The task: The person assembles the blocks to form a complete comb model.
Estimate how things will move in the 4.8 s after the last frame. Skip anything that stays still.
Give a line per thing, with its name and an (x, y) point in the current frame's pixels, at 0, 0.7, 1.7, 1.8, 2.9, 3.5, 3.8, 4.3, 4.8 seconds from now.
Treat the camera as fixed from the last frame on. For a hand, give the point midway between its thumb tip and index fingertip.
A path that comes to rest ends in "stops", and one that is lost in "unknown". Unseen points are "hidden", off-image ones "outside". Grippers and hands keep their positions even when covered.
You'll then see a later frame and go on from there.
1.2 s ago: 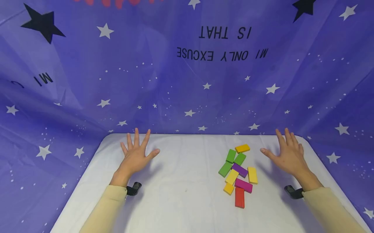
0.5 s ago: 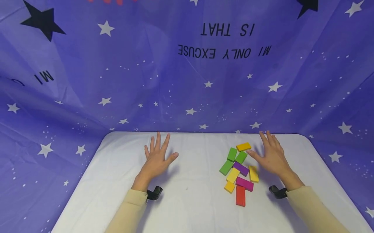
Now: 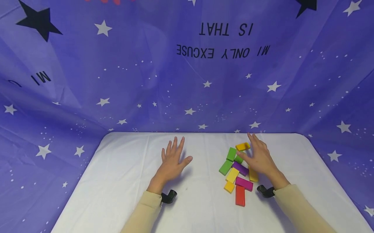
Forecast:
green rectangular block: (226, 167) (226, 167) (227, 167) (226, 168) (220, 165) (202, 158) (195, 157) (188, 155) (188, 155)
right hand: (243, 144) (230, 150) stops

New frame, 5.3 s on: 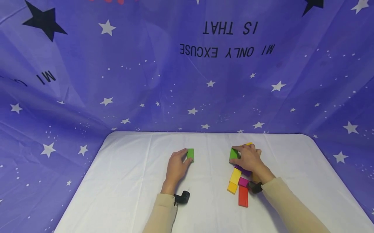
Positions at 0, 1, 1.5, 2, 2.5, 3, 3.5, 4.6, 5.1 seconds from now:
green rectangular block: (233, 154) (226, 147) (218, 143) (210, 142) (204, 141) (199, 141) (194, 141) (192, 142) (191, 143)
right hand: (231, 154) (224, 147) (216, 144) (208, 142) (203, 142) (197, 141) (193, 140) stops

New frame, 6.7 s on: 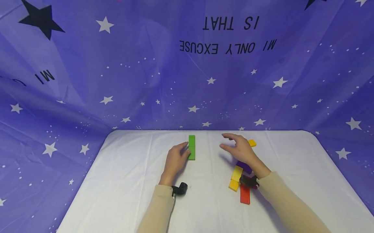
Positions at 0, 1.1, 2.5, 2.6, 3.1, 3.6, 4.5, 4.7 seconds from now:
light yellow rectangular block: (237, 173) (237, 173) (228, 166) (228, 166) (226, 165) (218, 164) (203, 169) (200, 169)
right hand: (220, 140) (239, 175) (227, 168) (227, 167) (225, 166) (217, 166) (200, 170) (198, 171)

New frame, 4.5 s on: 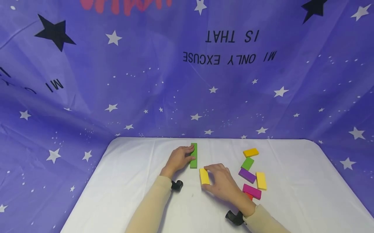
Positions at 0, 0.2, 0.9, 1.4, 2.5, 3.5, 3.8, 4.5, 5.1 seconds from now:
light yellow rectangular block: (205, 177) (202, 177) (195, 177) (194, 176) stops
right hand: (202, 178) (200, 178) (193, 179) (191, 177) (190, 178) (193, 174) (201, 170) (230, 177) (240, 189)

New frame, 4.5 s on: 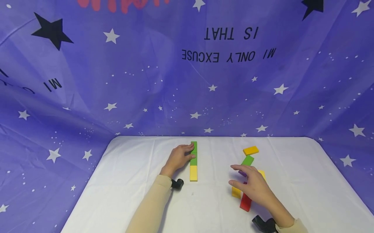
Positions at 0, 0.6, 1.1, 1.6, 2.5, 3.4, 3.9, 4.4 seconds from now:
small golden yellow block: (236, 192) (236, 192) (236, 192) (234, 190) (232, 189) (216, 182) (206, 184) (198, 184)
right hand: (230, 175) (240, 187) (236, 195) (232, 193) (230, 190) (214, 184) (204, 185) (195, 186)

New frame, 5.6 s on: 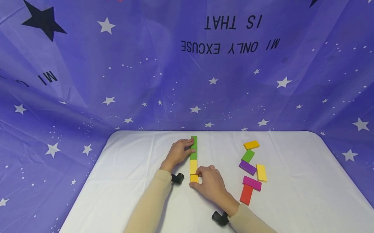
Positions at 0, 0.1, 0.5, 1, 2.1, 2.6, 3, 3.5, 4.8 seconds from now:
purple rectangular block: (247, 167) (247, 167) (247, 167) (247, 167) (247, 167) (247, 167) (247, 167) (246, 167) (236, 166)
right hand: (192, 181) (193, 180) (195, 181) (194, 180) (220, 169) (238, 166) (246, 166) (247, 167) (234, 166)

